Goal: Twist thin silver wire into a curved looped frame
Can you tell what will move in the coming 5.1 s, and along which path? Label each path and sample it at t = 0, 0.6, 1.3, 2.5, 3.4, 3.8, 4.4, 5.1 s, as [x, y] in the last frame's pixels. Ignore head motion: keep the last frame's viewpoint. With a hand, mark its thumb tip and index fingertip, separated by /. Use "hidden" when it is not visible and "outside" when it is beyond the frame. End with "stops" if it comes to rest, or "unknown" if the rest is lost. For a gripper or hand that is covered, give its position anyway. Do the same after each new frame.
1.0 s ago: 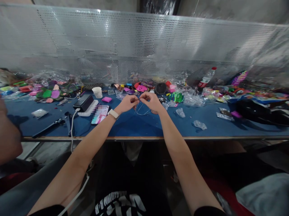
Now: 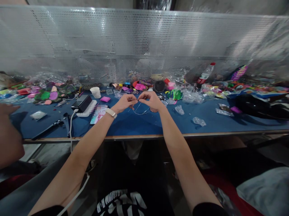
thin silver wire loop: [140, 109] [141, 110] [142, 108] [142, 109] [142, 109] [141, 107] [140, 107] [138, 103]
left hand: [140, 102]/[136, 103] [141, 102]/[137, 103] [140, 101]/[138, 102] [139, 100]/[136, 102] [140, 98]/[136, 100] [139, 100]/[137, 101] [138, 97]/[135, 100] [136, 97]/[136, 100]

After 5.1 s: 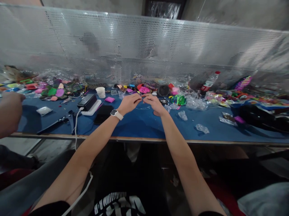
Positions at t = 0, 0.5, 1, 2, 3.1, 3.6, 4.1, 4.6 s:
left hand: [141, 100]/[141, 103] [141, 100]/[140, 102] [141, 101]/[141, 103] [139, 95]/[138, 96] [140, 96]/[140, 96] [140, 95]/[142, 96] [141, 98]/[143, 98] [142, 98]/[142, 101]
right hand: [142, 99]/[143, 104] [142, 102]/[140, 101] [142, 99]/[142, 101] [148, 92]/[150, 95] [142, 98]/[143, 98] [142, 97]/[142, 99] stops

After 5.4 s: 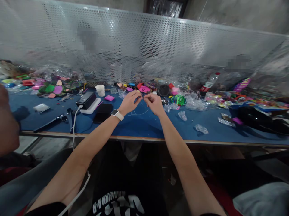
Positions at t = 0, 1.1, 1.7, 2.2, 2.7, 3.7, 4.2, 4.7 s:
left hand: [142, 98]/[142, 98] [142, 97]/[143, 98] [143, 99]/[143, 97] [141, 97]/[140, 99] [142, 96]/[142, 96] [141, 97]/[141, 97] [141, 97]/[141, 98] [136, 93]/[137, 98]

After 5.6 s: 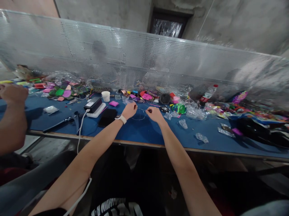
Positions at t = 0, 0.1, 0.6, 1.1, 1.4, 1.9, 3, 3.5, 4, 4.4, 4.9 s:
thin silver wire loop: [140, 115] [141, 115] [142, 119] [143, 119] [143, 119] [142, 119] [143, 119] stops
left hand: [136, 106]/[136, 109] [137, 108]/[137, 110] [140, 111]/[140, 112] [141, 112]/[140, 114] [142, 113]/[141, 114] [140, 110]/[140, 113] [144, 110]/[144, 113] [143, 110]/[143, 111] [147, 113]/[148, 112] [147, 112]/[149, 109] [148, 111]/[147, 113]
right hand: [146, 111]/[146, 113] [148, 112]/[147, 114] [149, 115]/[148, 117] [149, 115]/[148, 117] [158, 111]/[156, 110] [156, 111]/[155, 111] [152, 113]/[156, 112] [153, 115]/[156, 111] [153, 113]/[156, 106] [149, 112]/[153, 107] [148, 113]/[149, 109]

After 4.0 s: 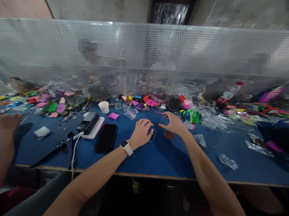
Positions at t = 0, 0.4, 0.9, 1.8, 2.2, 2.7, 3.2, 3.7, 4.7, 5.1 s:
left hand: [153, 129]/[154, 127] [152, 128]/[155, 123] [153, 127]/[152, 128] [152, 126]/[151, 128] [150, 125]/[149, 129] [150, 125]/[149, 129] [149, 125]/[146, 130] [148, 125]/[147, 129] [143, 126]/[144, 128] [144, 126]/[148, 127]
right hand: [159, 125]/[162, 116] [155, 130]/[159, 121] [154, 133]/[155, 125] [153, 132]/[157, 127] [153, 129]/[154, 125] [151, 129]/[152, 131] [150, 125]/[151, 128] [152, 124]/[151, 126] [171, 121]/[173, 117] [171, 121]/[172, 118]

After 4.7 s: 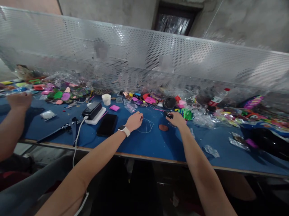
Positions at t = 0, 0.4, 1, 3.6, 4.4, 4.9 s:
left hand: [141, 118]/[142, 120] [143, 117]/[146, 119] [145, 121]/[145, 119] [144, 121]/[144, 119] [140, 120]/[140, 121] [143, 110]/[145, 110]
right hand: [167, 117]/[169, 114] [167, 117]/[168, 115] [162, 116]/[162, 115] [197, 115]/[202, 120] [164, 103]/[165, 110] [145, 118]/[146, 121]

